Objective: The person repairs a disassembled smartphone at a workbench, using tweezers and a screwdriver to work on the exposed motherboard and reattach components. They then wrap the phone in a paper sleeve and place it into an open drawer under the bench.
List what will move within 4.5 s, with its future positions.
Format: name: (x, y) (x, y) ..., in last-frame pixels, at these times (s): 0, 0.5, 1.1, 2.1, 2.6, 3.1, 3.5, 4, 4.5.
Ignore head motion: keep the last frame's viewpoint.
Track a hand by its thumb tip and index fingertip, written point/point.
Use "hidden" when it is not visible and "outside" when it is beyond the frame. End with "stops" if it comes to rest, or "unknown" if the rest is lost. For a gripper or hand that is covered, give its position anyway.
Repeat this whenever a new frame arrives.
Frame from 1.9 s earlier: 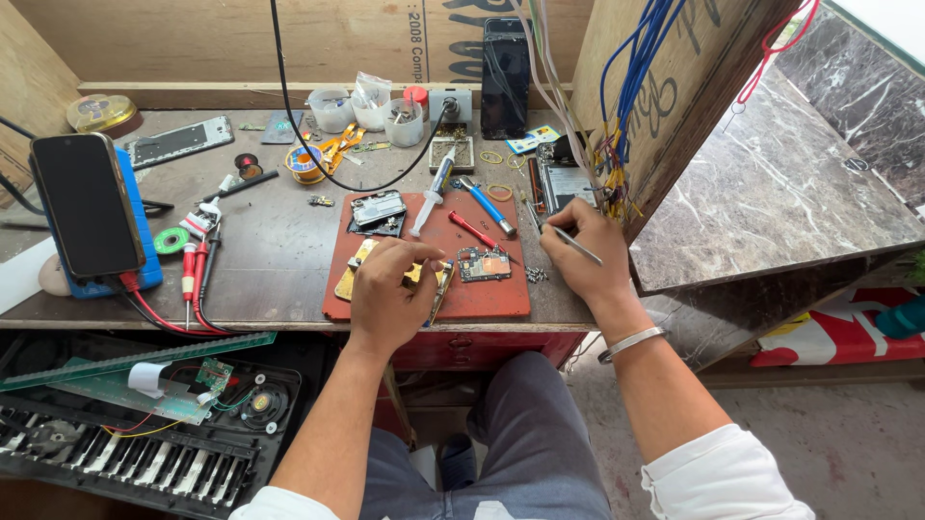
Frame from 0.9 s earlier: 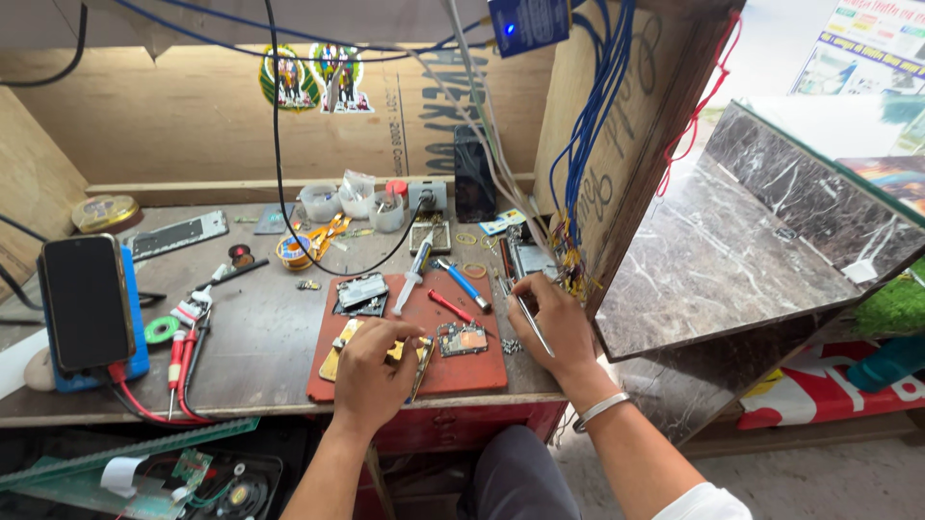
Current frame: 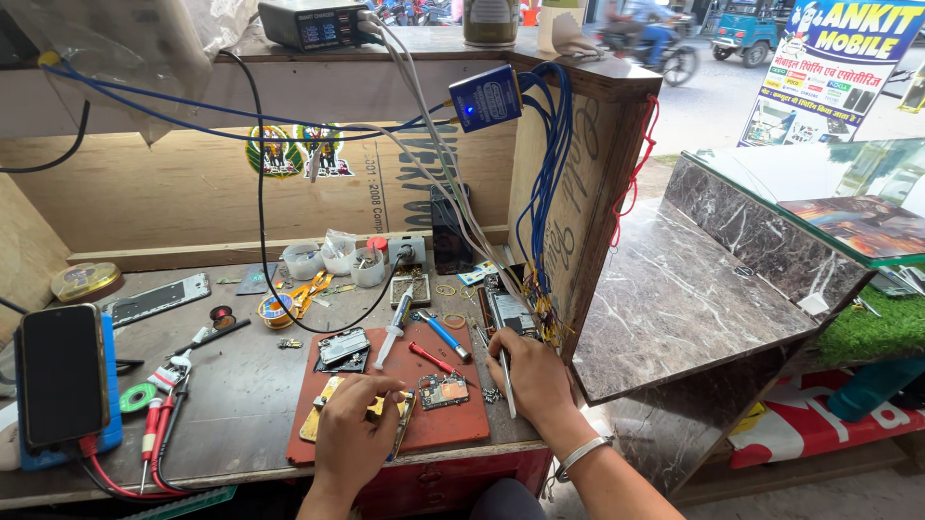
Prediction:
metal tweezers: (507, 381) (507, 380) (508, 377) (507, 379) (506, 388) (513, 359) (495, 329) (492, 348) (488, 350)
right hand: (487, 360)/(496, 349) (493, 361)/(499, 348) (491, 352)/(497, 343) (491, 344)/(491, 333) (481, 363)/(479, 351) (486, 348)/(477, 334) (485, 352)/(491, 351) (474, 364)/(473, 356) (476, 360)/(475, 356)

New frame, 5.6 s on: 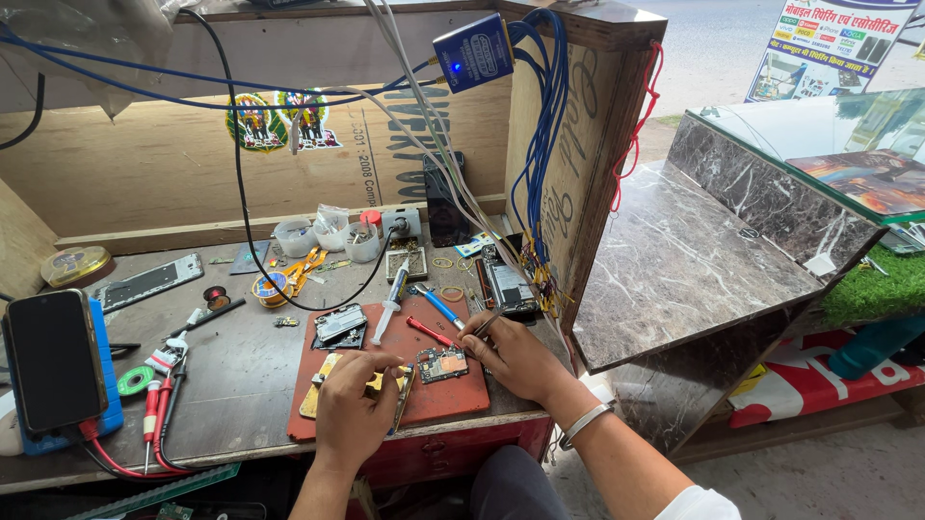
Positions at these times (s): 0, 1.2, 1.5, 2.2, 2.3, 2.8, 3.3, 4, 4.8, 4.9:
metal tweezers: (483, 326) (495, 326) (498, 334) (499, 360) (499, 360) (501, 360) stops
right hand: (467, 337)/(467, 334) (473, 331)/(470, 325) (477, 341)/(474, 331) (473, 357)/(471, 346) (472, 355)/(472, 346) (474, 352)/(474, 344) (472, 349)/(474, 340) (465, 347)/(474, 343) stops

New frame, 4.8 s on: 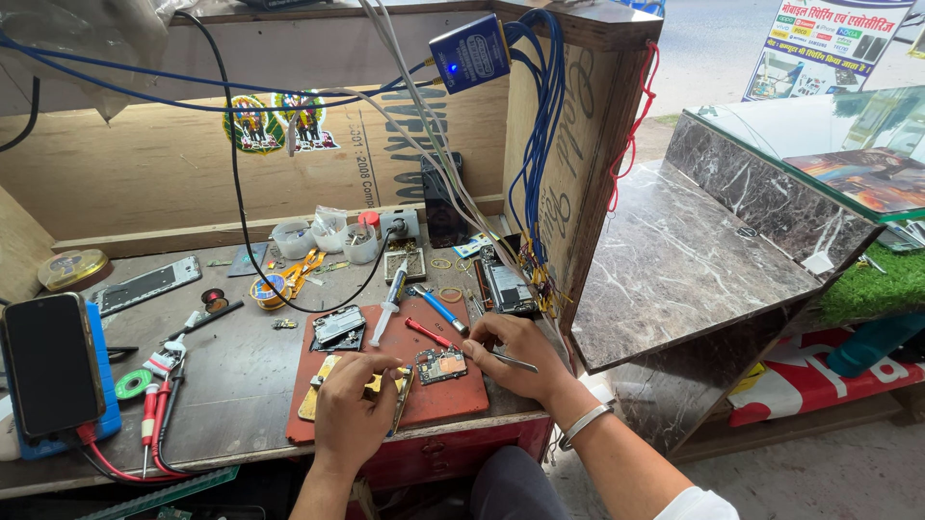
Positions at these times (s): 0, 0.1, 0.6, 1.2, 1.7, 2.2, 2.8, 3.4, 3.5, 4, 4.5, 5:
metal tweezers: (506, 360) (506, 359) (504, 359) (504, 359) (502, 360) (502, 360) (496, 357) (494, 357) (494, 357) (496, 356) (501, 341) (505, 334)
right hand: (465, 347)/(475, 344) (465, 347)/(476, 344) (464, 348)/(474, 345) (465, 348)/(475, 345) (462, 348)/(470, 345) (461, 348)/(470, 344) (459, 354)/(471, 337) (459, 352)/(468, 341) (462, 352)/(469, 341) (462, 350)/(469, 339) (461, 340)/(469, 329) (466, 330)/(475, 320)

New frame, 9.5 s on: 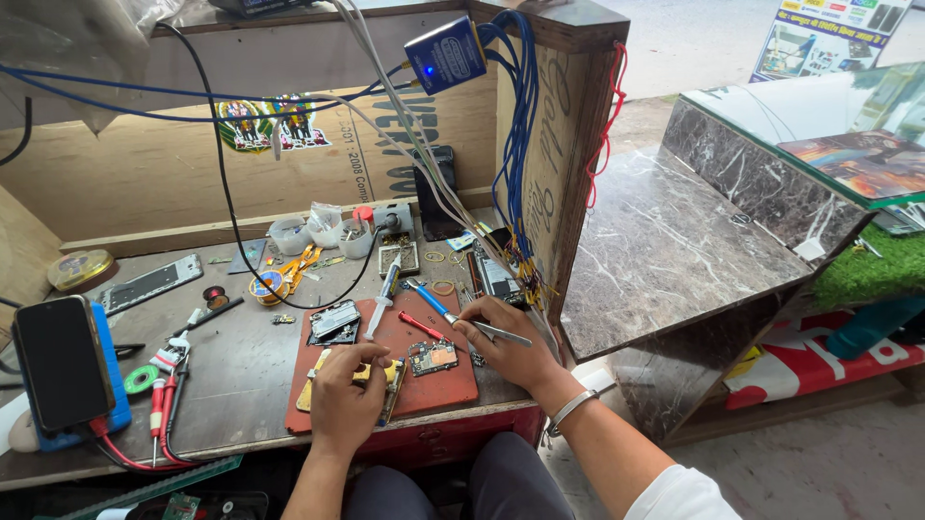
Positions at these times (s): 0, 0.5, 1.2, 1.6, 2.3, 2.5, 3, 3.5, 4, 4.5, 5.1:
metal tweezers: (493, 331) (505, 340) (509, 351) (502, 351) (503, 348) (506, 350) (504, 352) stops
left hand: (378, 359)/(384, 352) (384, 363)/(383, 357) (384, 369)/(382, 358) (383, 366)/(381, 355) (377, 358)/(371, 347) (374, 361)/(368, 349) (364, 362)/(358, 348) (425, 363)/(414, 317) (428, 337)/(416, 309) (395, 328)/(397, 311) (391, 337)/(397, 325)
right hand: (458, 326)/(465, 320) (465, 333)/(472, 324) (469, 340)/(476, 335) (466, 342)/(470, 336) (463, 341)/(469, 334) (464, 342)/(472, 332) (466, 341)/(472, 329) (469, 344)/(474, 329) (460, 356)/(467, 339) stops

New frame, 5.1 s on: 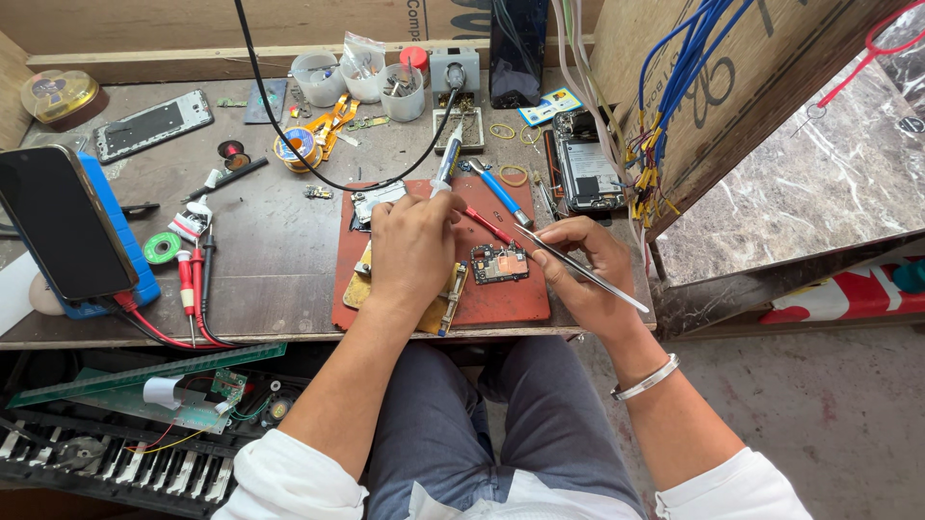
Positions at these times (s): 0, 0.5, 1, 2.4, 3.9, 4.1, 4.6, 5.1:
metal tweezers: (582, 269) (584, 268) (586, 267) (465, 252) (476, 260) (476, 260) hidden hidden
phone motherboard with copper patch: (500, 264) (500, 264) (499, 264) (356, 238) (350, 238) (347, 238) (348, 244) (345, 246)
silver phone shield cover: (377, 202) (377, 202) (377, 202) (377, 202) (374, 192) (378, 204) (426, 277) (426, 288)
left hand: (447, 223)/(456, 210) (486, 252)/(478, 220) (495, 274)/(501, 228) (347, 248)/(311, 222) (329, 245)/(296, 211) (324, 244)/(292, 212) (329, 250)/(298, 218) (331, 249)/(299, 219)
right hand: (537, 255)/(547, 237) (537, 254)/(549, 235) (541, 250)/(550, 236) (473, 265)/(479, 242) (377, 217)/(360, 174) (383, 223)/(367, 179) (435, 306)/(415, 263) (435, 315)/(408, 263)

